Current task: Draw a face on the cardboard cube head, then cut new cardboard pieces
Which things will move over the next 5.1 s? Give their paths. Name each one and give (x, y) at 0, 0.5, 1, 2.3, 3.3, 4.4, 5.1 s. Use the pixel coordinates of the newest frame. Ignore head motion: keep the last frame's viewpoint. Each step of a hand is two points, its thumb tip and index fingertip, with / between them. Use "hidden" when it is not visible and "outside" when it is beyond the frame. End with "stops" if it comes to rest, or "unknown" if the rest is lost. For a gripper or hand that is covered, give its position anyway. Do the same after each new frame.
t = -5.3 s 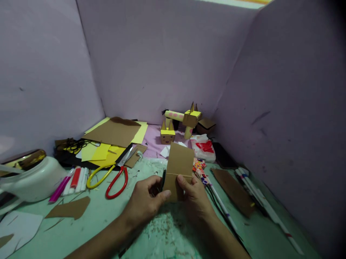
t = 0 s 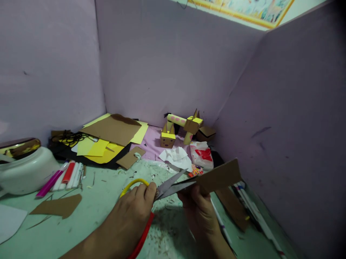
scissors with red and yellow handles: (151, 200) (154, 203) (154, 199) (155, 202) (126, 171) hidden (123, 175)
folded brown and white cardboard piece: (210, 178) (210, 177) (204, 179) (197, 177) (195, 171) (141, 206) (170, 169)
left hand: (136, 206)/(155, 190) (135, 211)/(155, 204) (138, 203)/(156, 192) (142, 212)/(156, 199) (140, 169)/(137, 163) unknown
right hand: (193, 186)/(193, 182) (193, 183)/(194, 179) (185, 183)/(182, 180) (179, 183)/(179, 180) (188, 175)/(188, 171) (172, 202)/(171, 203) (185, 181)/(186, 183)

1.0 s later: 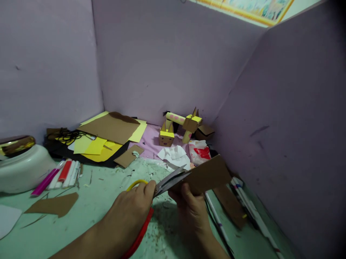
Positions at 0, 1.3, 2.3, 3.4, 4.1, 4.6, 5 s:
scissors with red and yellow handles: (151, 198) (153, 200) (122, 170) hidden (117, 173) (126, 184) (136, 190)
folded brown and white cardboard piece: (202, 177) (195, 175) (192, 169) (138, 205) (167, 167) (150, 176) (162, 187)
left hand: (136, 201)/(153, 191) (139, 210)/(153, 197) (138, 168)/(135, 161) unknown
right hand: (182, 181)/(180, 178) (177, 181)/(176, 178) (185, 173)/(186, 169) (169, 200)/(168, 201) (183, 179)/(184, 182) (158, 202)/(154, 200) (158, 201)/(152, 189)

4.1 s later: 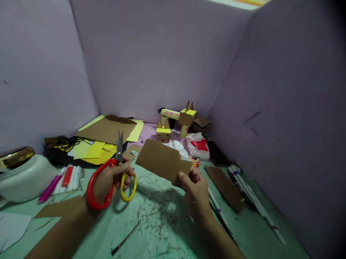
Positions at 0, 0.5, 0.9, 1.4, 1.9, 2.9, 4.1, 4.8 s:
scissors with red and yellow handles: (115, 173) (124, 182) (134, 186) (138, 189) (144, 194) (118, 175) (115, 173) (115, 173)
folded brown and white cardboard piece: (164, 163) (147, 172) (159, 181) (185, 170) (202, 174) (165, 176) (159, 210) (157, 214)
left hand: (134, 164)/(128, 161) (148, 176)/(147, 167) (153, 190)/(155, 171) (150, 182)/(153, 178) (154, 192)/(159, 185) (129, 175)/(129, 165) (145, 174)/(142, 187) (152, 183)/(147, 174)
right hand: (179, 172)/(181, 175) (157, 196)/(153, 194) (155, 194)/(151, 184) (178, 176)/(176, 173) (199, 174)/(194, 179) (164, 187)/(159, 177) (162, 189)/(164, 183) (155, 193)/(154, 185)

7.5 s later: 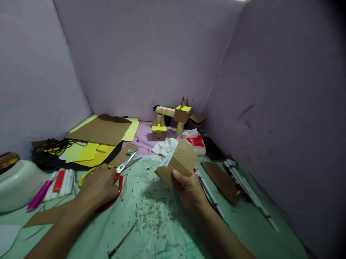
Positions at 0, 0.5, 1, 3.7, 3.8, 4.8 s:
scissors with red and yellow handles: (111, 176) (114, 170) (141, 180) hidden hidden (151, 193)
folded brown and white cardboard piece: (177, 163) (184, 159) (166, 168) (192, 164) (192, 164) (189, 165)
left hand: (112, 183)/(114, 181) (129, 170)/(125, 160) (158, 183)/(145, 170) unknown
right hand: (172, 171)/(176, 157) (179, 166)/(178, 160) (162, 182)/(159, 175) (183, 168)/(187, 155) (182, 168)/(186, 155) (178, 168)/(182, 156)

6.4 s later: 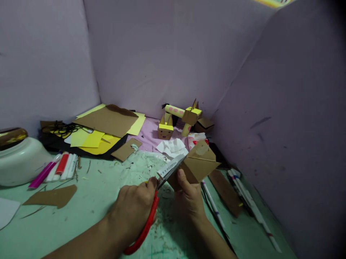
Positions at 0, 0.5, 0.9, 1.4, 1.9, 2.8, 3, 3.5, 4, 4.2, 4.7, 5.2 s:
scissors with red and yellow handles: (155, 193) (152, 191) (133, 172) (142, 179) (139, 176) (131, 170) (134, 171) (133, 169) (135, 170) (137, 170) (144, 179) (144, 178)
folded brown and white cardboard piece: (193, 165) (185, 164) (181, 166) (175, 168) (176, 171) (158, 213) (170, 209) (155, 208) (156, 211) (157, 210) (168, 192) (168, 192)
left hand: (145, 197)/(152, 188) (156, 185)/(154, 194) (148, 166)/(145, 166) (159, 184)/(155, 170) (156, 180)/(149, 166) (150, 168)/(144, 161) (152, 180)/(147, 162) (152, 171)/(143, 175) (153, 172)/(147, 170) (156, 171)/(150, 167) (162, 191)/(159, 172) (162, 188)/(158, 170)
right hand: (180, 168)/(184, 159) (178, 165)/(182, 156) (175, 169)/(177, 160) (167, 177)/(164, 170) (178, 172)/(178, 158) (158, 215)/(151, 217) (167, 209)/(161, 213) (156, 243)/(142, 249) (172, 170)/(170, 173) (162, 175)/(162, 180) (182, 166)/(178, 171) (181, 164)/(179, 174)

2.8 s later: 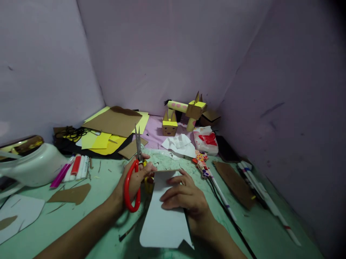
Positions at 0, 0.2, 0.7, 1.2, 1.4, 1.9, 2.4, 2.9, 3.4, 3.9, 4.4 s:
scissors with red and yellow handles: (137, 168) (141, 169) (139, 167) (141, 167) (143, 167) (150, 176) (151, 175) (150, 173) (146, 174) (146, 173) (139, 172)
folded brown and white cardboard piece: (165, 207) (177, 203) (163, 203) (164, 205) (165, 205) (174, 187) (175, 187) (180, 179) (178, 177) (177, 177) (172, 176)
left hand: (155, 165)/(150, 159) (158, 176)/(152, 160) (158, 167)/(149, 172) (159, 169)/(153, 167) (162, 168)/(155, 164) (169, 186)/(164, 168) (169, 184)/(164, 167) (167, 185)/(162, 167) (162, 184)/(158, 165) (164, 184)/(158, 165) (161, 179)/(155, 164)
right hand: (166, 209)/(159, 211) (174, 203)/(169, 207) (167, 235)/(153, 241) (177, 166)/(176, 168) (167, 171)/(169, 176) (187, 161)/(184, 167) (186, 159)/(185, 169) (195, 155)/(192, 166) (196, 156)/(191, 162) (196, 155)/(192, 161) (192, 154)/(187, 163)

